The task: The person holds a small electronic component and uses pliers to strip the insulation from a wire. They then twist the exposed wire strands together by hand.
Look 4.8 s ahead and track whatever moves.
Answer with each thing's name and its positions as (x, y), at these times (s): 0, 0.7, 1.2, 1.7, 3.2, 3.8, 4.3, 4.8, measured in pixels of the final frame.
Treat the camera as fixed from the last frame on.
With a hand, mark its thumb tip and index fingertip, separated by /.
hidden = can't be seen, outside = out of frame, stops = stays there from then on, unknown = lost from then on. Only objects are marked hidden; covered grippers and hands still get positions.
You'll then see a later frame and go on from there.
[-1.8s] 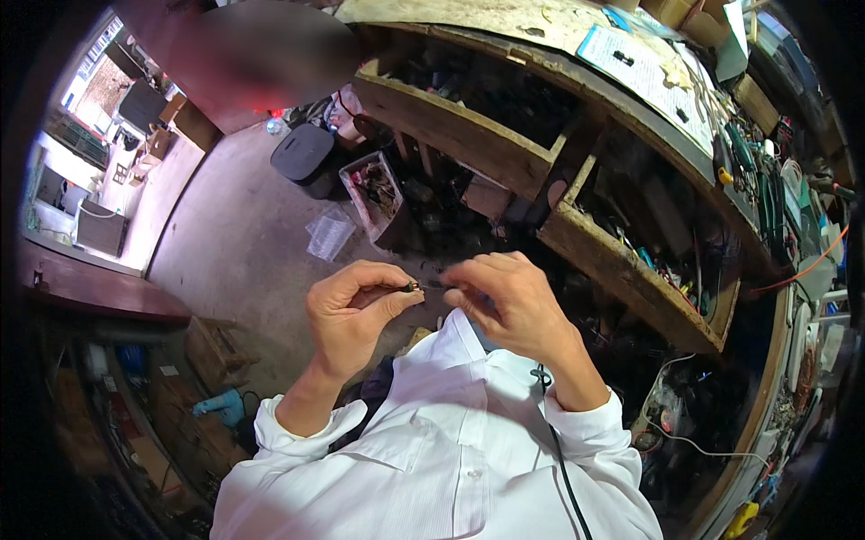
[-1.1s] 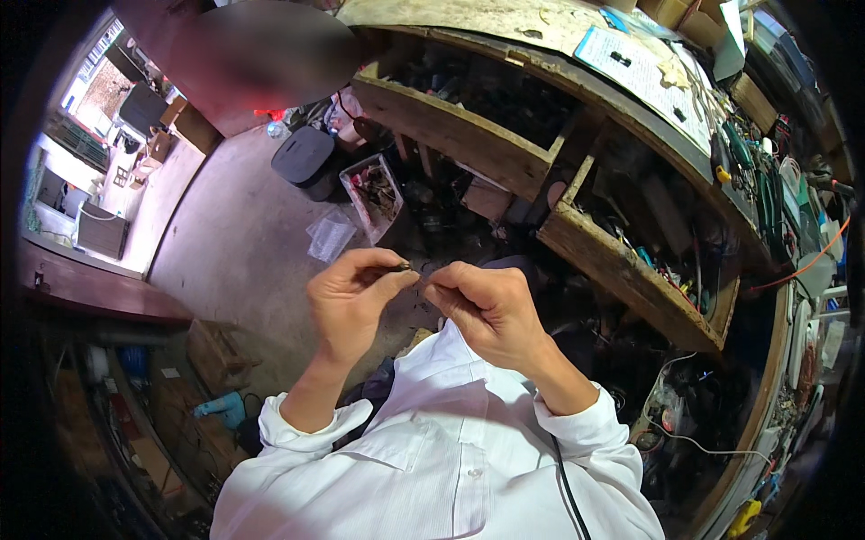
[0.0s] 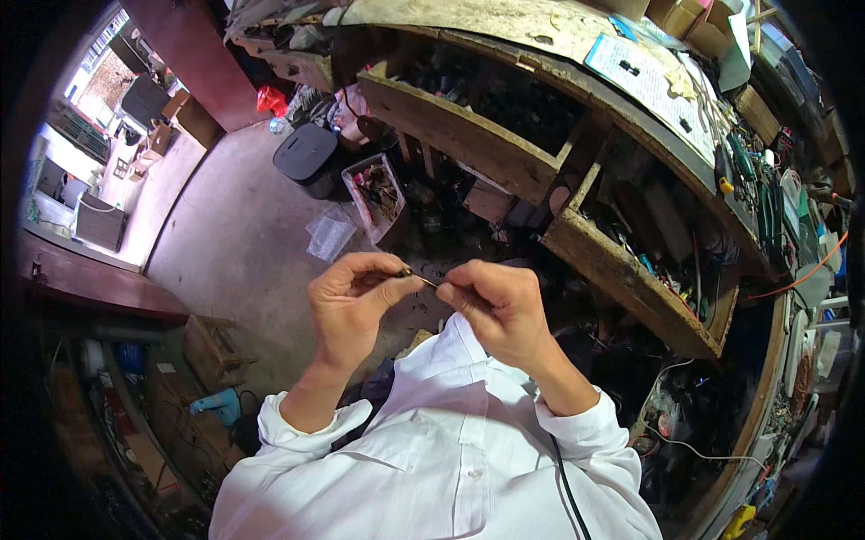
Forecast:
small dark electronic coil component: (404, 271) (429, 289) (424, 294) (430, 305) (428, 309) (421, 289) (425, 286) hidden
thin copper wire: (426, 281) hidden hidden (441, 314) (441, 319) (454, 273) (447, 289) hidden
left hand: (415, 287)/(406, 271) (422, 298)/(418, 285) (426, 306)/(418, 287) (428, 315)/(421, 300) (421, 310)/(416, 294) (423, 299)/(417, 280) (430, 297)/(432, 273) (462, 316)/(466, 307)
right hand: (446, 293)/(454, 289) (457, 306)/(465, 301) (456, 300)/(444, 277) (454, 290)/(461, 285) (455, 288)/(460, 283) (471, 267)/(479, 266) (459, 292)/(474, 296) (485, 285)/(473, 296)

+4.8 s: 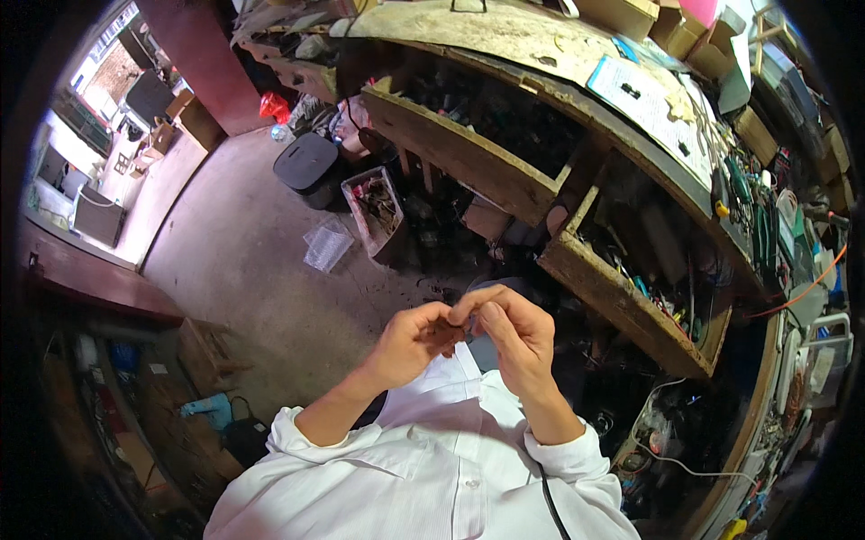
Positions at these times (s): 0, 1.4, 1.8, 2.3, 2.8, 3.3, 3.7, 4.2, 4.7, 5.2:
thin copper wire: hidden (413, 238) (428, 232) (446, 224) (482, 282) (431, 304) (477, 288) (478, 283) (492, 275) (497, 280)
left hand: (459, 334)/(463, 326) (284, 207)/(296, 184) (460, 284)/(463, 299) (250, 170)/(261, 163) (461, 266)/(470, 296) (433, 242)/(447, 257) (457, 284)/(460, 307) (470, 274)/(467, 286) (481, 302)/(476, 294) (473, 290)/(473, 274)
right hand: (483, 307)/(471, 317) (513, 288)/(515, 294) (468, 303)/(481, 297) (544, 271)/(547, 275) (499, 284)/(507, 276) (462, 329)/(465, 321) (495, 289)/(505, 280) (490, 281)/(494, 290) (516, 258)/(507, 274) (519, 265)/(512, 280)

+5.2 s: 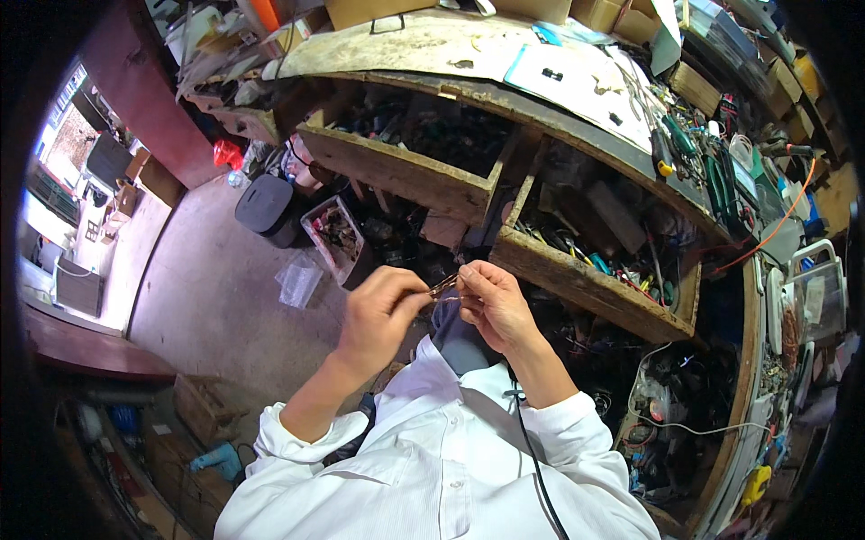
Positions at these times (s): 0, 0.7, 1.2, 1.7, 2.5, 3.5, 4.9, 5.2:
small dark electronic coil component: hidden hidden hidden hidden hidden (391, 300) (412, 294) (443, 289)
thin copper wire: (446, 286) (648, 80) hidden hidden hidden hidden hidden hidden
yellow-handled cutting pliers: hidden hidden hidden hidden hidden hidden (560, 216) (492, 257)
small black ferrite piece: (615, 119) (615, 119) (583, 142) (538, 175) hidden hidden hidden hidden
left hand: (424, 300)/(420, 285) (385, 317)/(391, 313) (383, 324)/(389, 321) (439, 300)/(445, 291) (408, 278)/(406, 271) (398, 303)/(401, 293) (429, 297)/(430, 291) (472, 282)/(472, 289)
right hand: (466, 268)/(462, 284) (662, 74)/(649, 77) (604, 111)/(615, 115) (547, 179)/(541, 170) (562, 219)/(568, 218) (572, 259)/(571, 246) (572, 221)/(556, 227) (496, 272)/(509, 268)

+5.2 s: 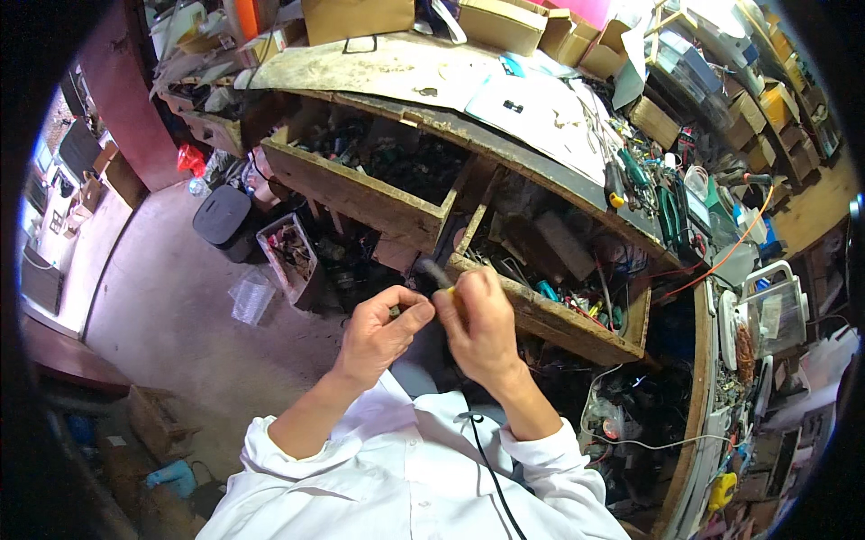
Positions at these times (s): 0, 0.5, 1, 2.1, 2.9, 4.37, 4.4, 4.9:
small dark electronic coil component: (395, 312) (389, 314) hidden hidden hidden hidden hidden (370, 330)
yellow-handled cutting pliers: (443, 282) (410, 291) (404, 305) (423, 346) (403, 339) (405, 331) (406, 329) (432, 337)
left hand: (423, 306)/(423, 312) (411, 301)/(409, 314) (406, 304)/(410, 312) (402, 345)/(409, 368) (387, 346)/(399, 365) (385, 329)/(399, 351) (379, 320)/(394, 341) (387, 335)/(379, 323)
right hand: (446, 297)/(459, 293) (429, 327)/(426, 312) (434, 317)/(434, 292) (444, 373)/(443, 369) (425, 346)/(417, 359) (422, 341)/(421, 363) (425, 339)/(421, 358) (440, 349)/(431, 358)

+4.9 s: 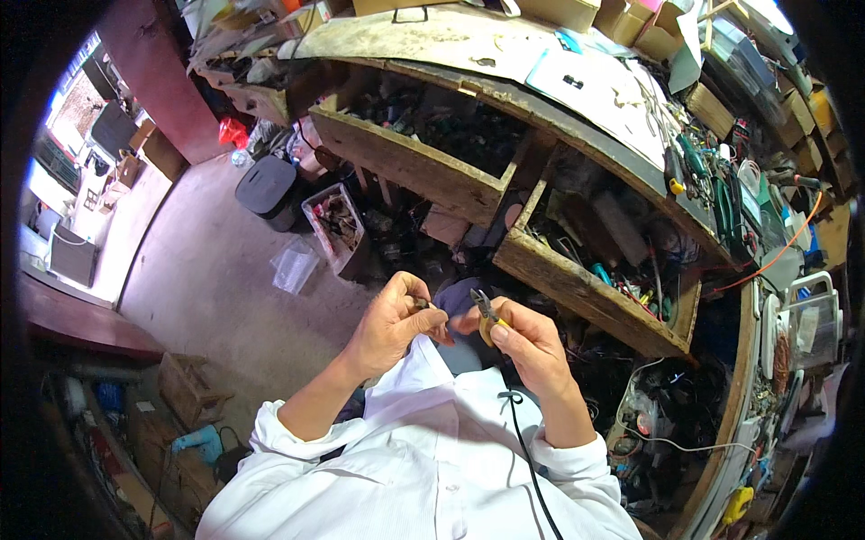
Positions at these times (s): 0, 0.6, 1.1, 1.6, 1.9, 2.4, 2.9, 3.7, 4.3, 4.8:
small dark electronic coil component: (420, 304) (424, 303) (411, 292) (405, 295) (409, 298) (404, 309) (407, 312) (399, 329) (386, 315) (396, 313)
yellow-handled cutting pliers: (487, 315) (453, 315) (455, 314) (445, 305) (437, 305) (430, 317) (434, 326) (426, 336) (423, 321) (422, 324)
left hand: (439, 310)/(430, 297) (430, 314)/(437, 295) (418, 302)/(423, 290) (409, 304)/(416, 291) (410, 306)/(414, 292) (408, 319)/(404, 298) (414, 324)/(403, 310) (376, 306)/(382, 353) (369, 301)/(381, 338) (386, 315)/(404, 319)
right hand: (495, 328)/(484, 336) (459, 341)/(476, 339) (457, 335)/(479, 329) (449, 325)/(463, 315) (449, 333)/(462, 329) (441, 340)/(453, 338) (432, 339)/(449, 349) (431, 355)/(453, 353) (433, 354)/(450, 345) (426, 359)/(440, 352)

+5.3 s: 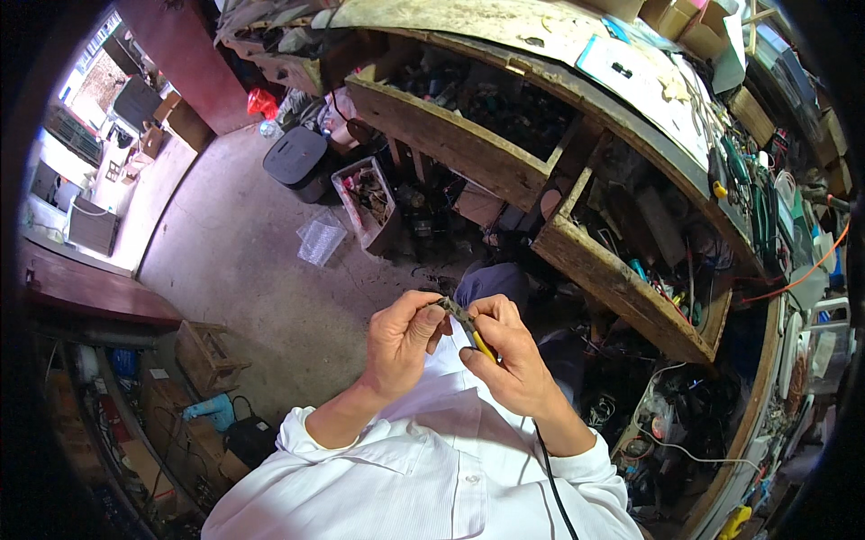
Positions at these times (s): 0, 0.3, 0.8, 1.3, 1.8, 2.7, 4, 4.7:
small dark electronic coil component: (441, 302) (446, 308) (450, 310) (437, 307) (438, 302) (426, 292) (437, 307) (439, 305)
left hand: (440, 310)/(446, 306) (455, 320)/(447, 307) (458, 320)/(452, 309) (423, 290)/(441, 313) (421, 282)/(424, 318) (410, 279)/(421, 309) (426, 300)/(435, 319) (419, 288)/(427, 324)
right hand: (465, 358)/(476, 346) (470, 357)/(482, 354) (473, 345)/(485, 358) (461, 338)/(480, 353) (450, 349)/(466, 357) (448, 351)/(466, 348) (455, 344)/(470, 347) (453, 333)/(463, 360)

